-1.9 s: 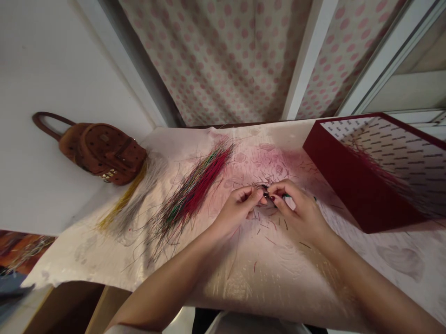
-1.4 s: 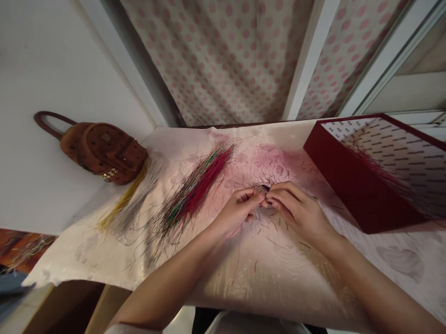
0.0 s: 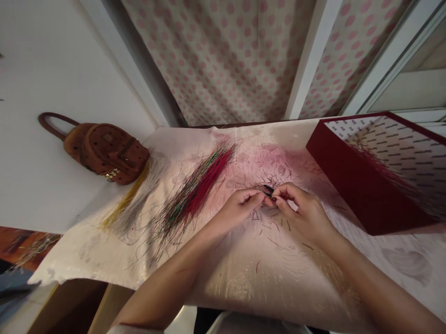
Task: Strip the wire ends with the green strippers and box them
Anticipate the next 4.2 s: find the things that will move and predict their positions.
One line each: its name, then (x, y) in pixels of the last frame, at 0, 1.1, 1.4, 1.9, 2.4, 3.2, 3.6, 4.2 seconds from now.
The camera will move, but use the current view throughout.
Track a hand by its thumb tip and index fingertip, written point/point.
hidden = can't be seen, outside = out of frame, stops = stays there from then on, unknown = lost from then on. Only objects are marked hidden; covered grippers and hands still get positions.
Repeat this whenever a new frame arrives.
left hand: (268, 194)/(272, 209) (267, 198)/(269, 204) (267, 200)/(269, 206) (265, 197)/(267, 204) (274, 202)/(273, 207) (271, 195)/(268, 200) (270, 197)/(267, 203) (268, 200)/(266, 207)

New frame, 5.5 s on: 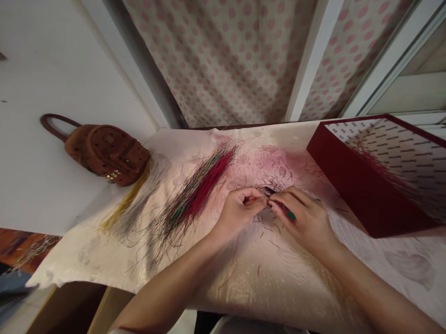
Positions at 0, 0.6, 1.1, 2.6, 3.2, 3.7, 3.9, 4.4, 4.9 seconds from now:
thin red wire: (268, 201) (270, 199) (270, 200) (270, 197) (272, 198) (271, 197) (269, 197) (272, 200) (272, 193)
left hand: (269, 201)/(267, 206) (270, 198)/(266, 203) (270, 200)/(267, 206) (271, 196)/(263, 202) (271, 198)/(268, 203) (268, 196)/(264, 202) (268, 197)/(265, 203) (273, 200)/(268, 207) (268, 192)/(274, 208)
right hand: (274, 205)/(271, 204) (277, 202)/(273, 194) (275, 202)/(272, 206) (278, 203)/(277, 200) (278, 202)/(277, 203) (280, 199)/(274, 200) (277, 204)/(273, 201) (278, 202)/(277, 207) (282, 193)/(273, 192)

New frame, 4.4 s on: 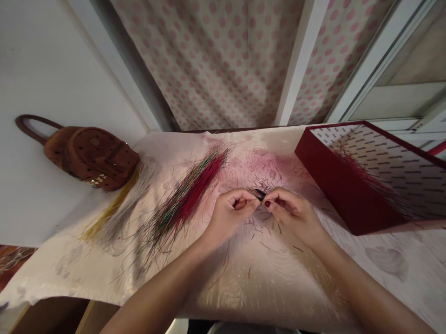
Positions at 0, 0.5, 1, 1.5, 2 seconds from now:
thin red wire: (261, 202) (261, 195) (266, 203) (253, 207) (295, 190)
left hand: (261, 202)/(258, 209) (257, 194)/(263, 210) (273, 208)/(275, 221) (242, 184)/(241, 189) (210, 164)/(216, 162)
right hand: (267, 204)/(265, 208) (270, 195)/(262, 194) (268, 195)/(265, 202) (255, 213)/(257, 223) (295, 193)/(299, 206)

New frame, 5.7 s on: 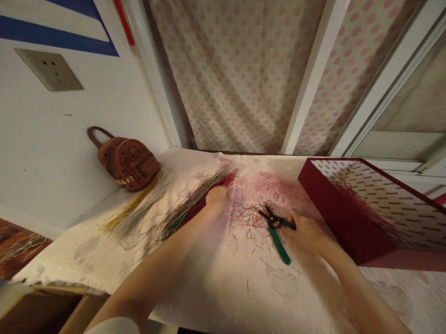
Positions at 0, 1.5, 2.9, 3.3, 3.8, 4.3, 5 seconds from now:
green-handled wire strippers: (275, 223) (275, 223) (286, 194) (297, 193) (284, 197) (304, 192) (300, 193)
thin red wire: hidden (230, 187) (256, 200) (262, 201) (258, 201) (266, 205) (267, 205)
left hand: (228, 196)/(227, 197) (232, 190)/(232, 193) (255, 195)/(261, 202) (259, 200)/(260, 206) (259, 200)/(258, 211) (260, 205)/(260, 214) (263, 206)/(262, 213)
right hand: (282, 223)/(287, 225) (287, 226)/(281, 223) (277, 203)/(274, 192) (286, 203)/(284, 191) (275, 209)/(267, 202) (291, 203)/(295, 199) (287, 203)/(288, 191)

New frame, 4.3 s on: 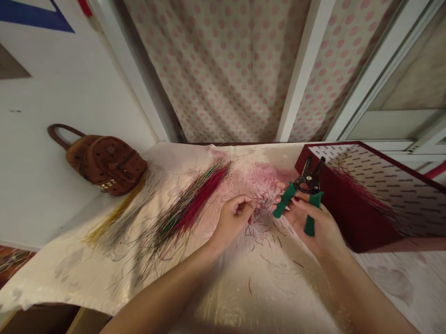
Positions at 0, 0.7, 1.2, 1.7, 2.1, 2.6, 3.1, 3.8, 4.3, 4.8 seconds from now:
green-handled wire strippers: (307, 186) (302, 187) (285, 195) (270, 204) (260, 212) (259, 213) (260, 214) (261, 215) (265, 213) (267, 218)
thin red wire: (265, 202) (265, 201) (257, 198) (245, 196) (242, 193) (243, 194) (244, 193) (244, 194) (246, 195) (249, 201)
left hand: (258, 202)/(259, 211) (262, 203)/(260, 210) (259, 194)/(256, 206) (244, 192)/(241, 201) (245, 195)/(242, 204) (244, 196)/(242, 205) (244, 197)/(242, 206) (244, 197)/(242, 206) (247, 197)/(245, 207) (246, 202)/(253, 208)
right hand: (292, 198)/(297, 194) (289, 199)/(288, 186) (276, 207)/(268, 197) (263, 215)/(258, 213) (255, 223)/(248, 224) (253, 224)/(247, 226) (254, 226)/(252, 229) (255, 227)/(261, 234) (262, 223)/(263, 227) (267, 226)/(265, 224)

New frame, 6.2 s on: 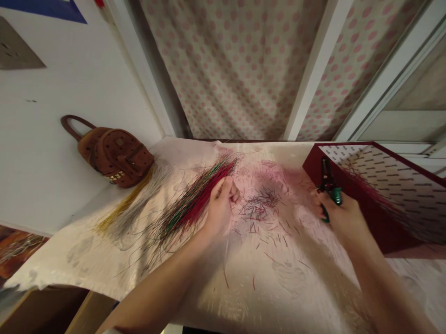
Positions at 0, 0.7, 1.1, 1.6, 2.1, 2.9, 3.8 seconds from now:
green-handled wire strippers: (328, 186) (315, 190) (301, 191) (292, 192) (295, 192) (267, 209) (266, 211)
thin red wire: (236, 188) (269, 199) (258, 196) (268, 203) (265, 203) (248, 188) (250, 191)
left hand: (233, 176)/(231, 194) (262, 202)/(258, 216) (243, 193)/(248, 197) (267, 204)/(265, 222) (262, 209)/(264, 216) (247, 190)/(245, 203) (252, 194)/(248, 207)
right hand: (312, 194)/(313, 198) (303, 191)/(301, 187) (292, 196)/(288, 196) (283, 196)/(277, 198) (286, 197)/(276, 195) (263, 218)/(259, 220) (261, 220)/(259, 228)

